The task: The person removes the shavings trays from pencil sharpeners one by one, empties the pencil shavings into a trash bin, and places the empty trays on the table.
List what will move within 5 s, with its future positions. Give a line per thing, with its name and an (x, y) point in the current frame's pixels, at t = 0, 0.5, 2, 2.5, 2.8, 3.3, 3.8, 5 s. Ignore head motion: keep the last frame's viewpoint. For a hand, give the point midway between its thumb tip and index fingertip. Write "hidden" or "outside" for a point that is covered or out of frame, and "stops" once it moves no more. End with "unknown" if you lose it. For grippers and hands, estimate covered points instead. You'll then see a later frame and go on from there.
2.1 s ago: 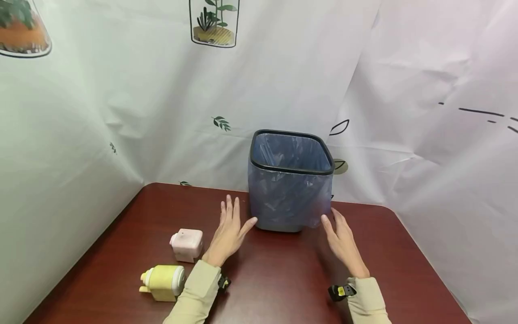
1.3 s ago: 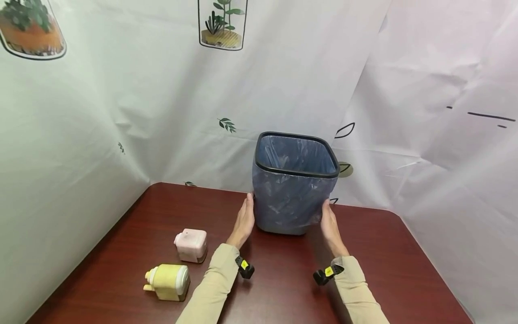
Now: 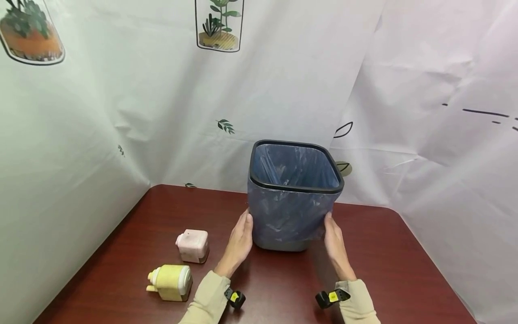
pink pencil sharpener: (193, 246) (193, 246) (224, 243) (247, 246) (250, 247) (251, 248) (252, 250) (225, 239)
left hand: (246, 213) (225, 215) (222, 238) (245, 243) (248, 245) (249, 246) (251, 248) (222, 234)
right hand: (327, 213) (343, 212) (246, 260) (243, 264) (244, 265) (245, 266) (247, 268) (249, 262)

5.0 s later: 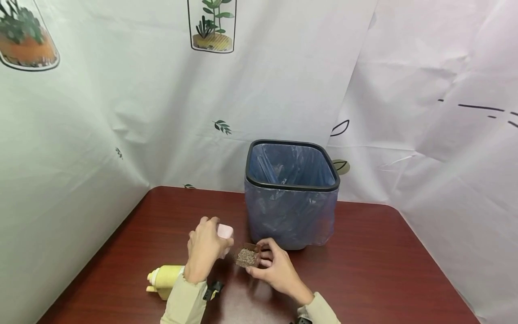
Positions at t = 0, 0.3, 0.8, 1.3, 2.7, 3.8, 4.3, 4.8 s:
pink pencil sharpener: (222, 238) (213, 238) (199, 243) (193, 245) (186, 250) stops
clear plastic shavings tray: (249, 257) (248, 255) (246, 258) (249, 261) (274, 248) (296, 247) (304, 248) (306, 244)
left hand: (219, 234) (211, 234) (194, 238) (187, 242) (215, 191) (252, 176) (252, 179) (255, 182)
right hand: (247, 261) (247, 261) (247, 262) (249, 263) (278, 252) (301, 250) (308, 251) (310, 247)

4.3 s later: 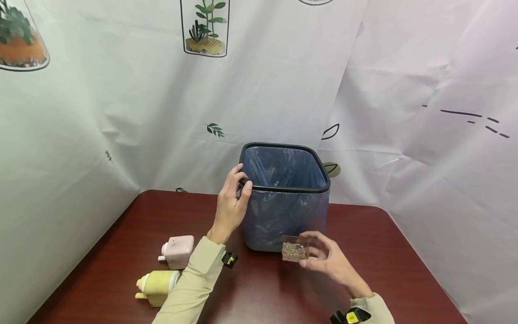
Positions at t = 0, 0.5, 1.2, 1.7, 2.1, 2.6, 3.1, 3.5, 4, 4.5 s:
clear plastic shavings tray: (295, 248) (298, 244) (300, 235) (303, 227) (305, 224) (307, 212) (310, 194) (307, 179) (303, 172) (305, 168)
right hand: (300, 252) (301, 247) (305, 237) (308, 229) (310, 226) (313, 212) (317, 192) (313, 180) (305, 171) (299, 169)

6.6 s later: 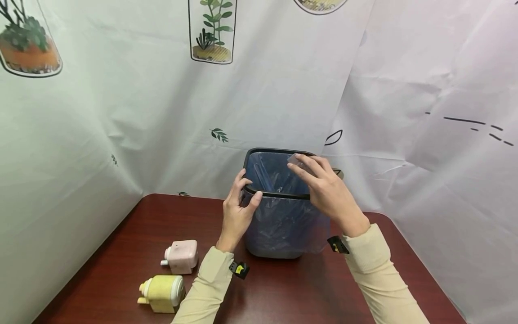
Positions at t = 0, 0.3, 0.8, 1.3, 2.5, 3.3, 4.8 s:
clear plastic shavings tray: (299, 168) (299, 168) (303, 170) (311, 171) (314, 185) (311, 201) (307, 224)
right hand: (297, 172) (298, 172) (305, 171) (312, 172) (319, 184) (319, 200) (312, 225)

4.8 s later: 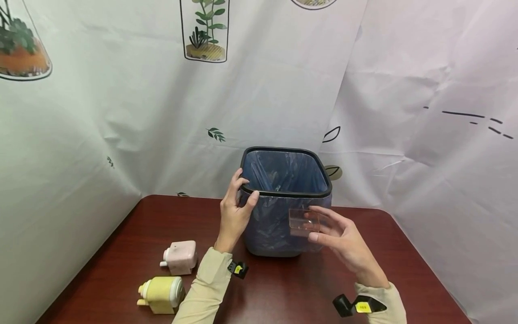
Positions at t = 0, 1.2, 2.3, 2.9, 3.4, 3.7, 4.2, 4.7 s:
clear plastic shavings tray: (304, 223) (298, 235) (297, 260) (294, 268) (295, 275) stops
right hand: (310, 224) (303, 238) (302, 263) (299, 273) (300, 280) stops

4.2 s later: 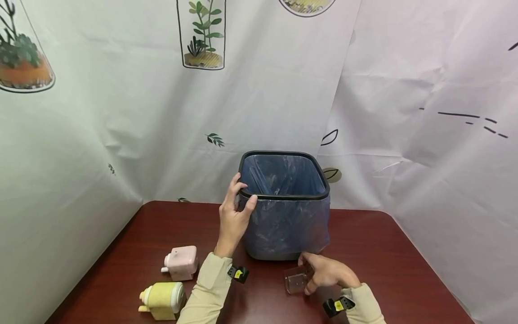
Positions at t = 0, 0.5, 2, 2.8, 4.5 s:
left hand: (247, 194) (246, 194) (247, 193) (239, 201) unknown
right hand: (301, 284) (301, 284) (300, 292) (256, 288) (183, 308)

